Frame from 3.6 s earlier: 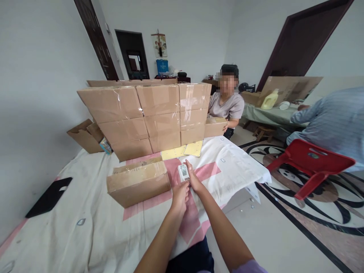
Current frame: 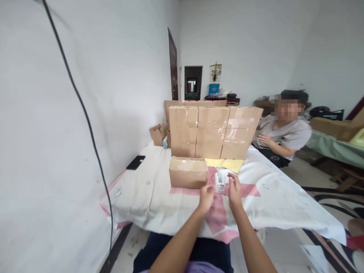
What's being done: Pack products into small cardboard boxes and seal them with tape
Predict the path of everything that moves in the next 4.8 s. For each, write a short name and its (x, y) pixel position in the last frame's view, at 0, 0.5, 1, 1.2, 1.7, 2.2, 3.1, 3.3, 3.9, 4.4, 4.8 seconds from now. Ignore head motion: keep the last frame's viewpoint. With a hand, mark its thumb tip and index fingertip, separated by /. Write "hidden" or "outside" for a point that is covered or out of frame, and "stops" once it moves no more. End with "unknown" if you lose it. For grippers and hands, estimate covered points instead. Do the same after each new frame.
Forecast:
left hand: (215, 184)/(216, 188) (182, 168)/(186, 170) (178, 167)/(178, 162) (181, 173)/(180, 164) (181, 173)/(180, 165) (181, 173)/(180, 164) (182, 173)/(180, 164) (182, 173)/(180, 165) (181, 172)/(178, 159) (180, 171)/(180, 160) (180, 171)/(180, 163)
right hand: (230, 175)/(227, 173) (187, 167)/(186, 165) (186, 158)/(187, 161) (184, 160)/(187, 160) (185, 161)/(187, 163) (186, 161)/(187, 163) (179, 159)/(181, 160) stops

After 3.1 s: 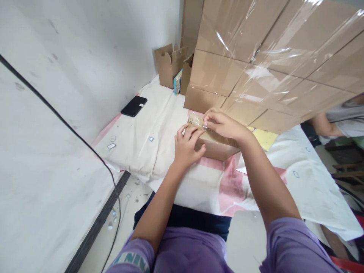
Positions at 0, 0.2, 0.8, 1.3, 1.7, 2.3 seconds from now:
left hand: (203, 145)/(203, 132) (203, 146)/(203, 132) (202, 144)/(201, 124) (201, 142)/(204, 125) (201, 142)/(204, 130) (201, 143)/(204, 132)
right hand: (204, 123)/(206, 126) (201, 123)/(204, 127) (203, 122)/(205, 126) (202, 122)/(204, 125) (202, 124)/(202, 126) (217, 118)/(218, 115)

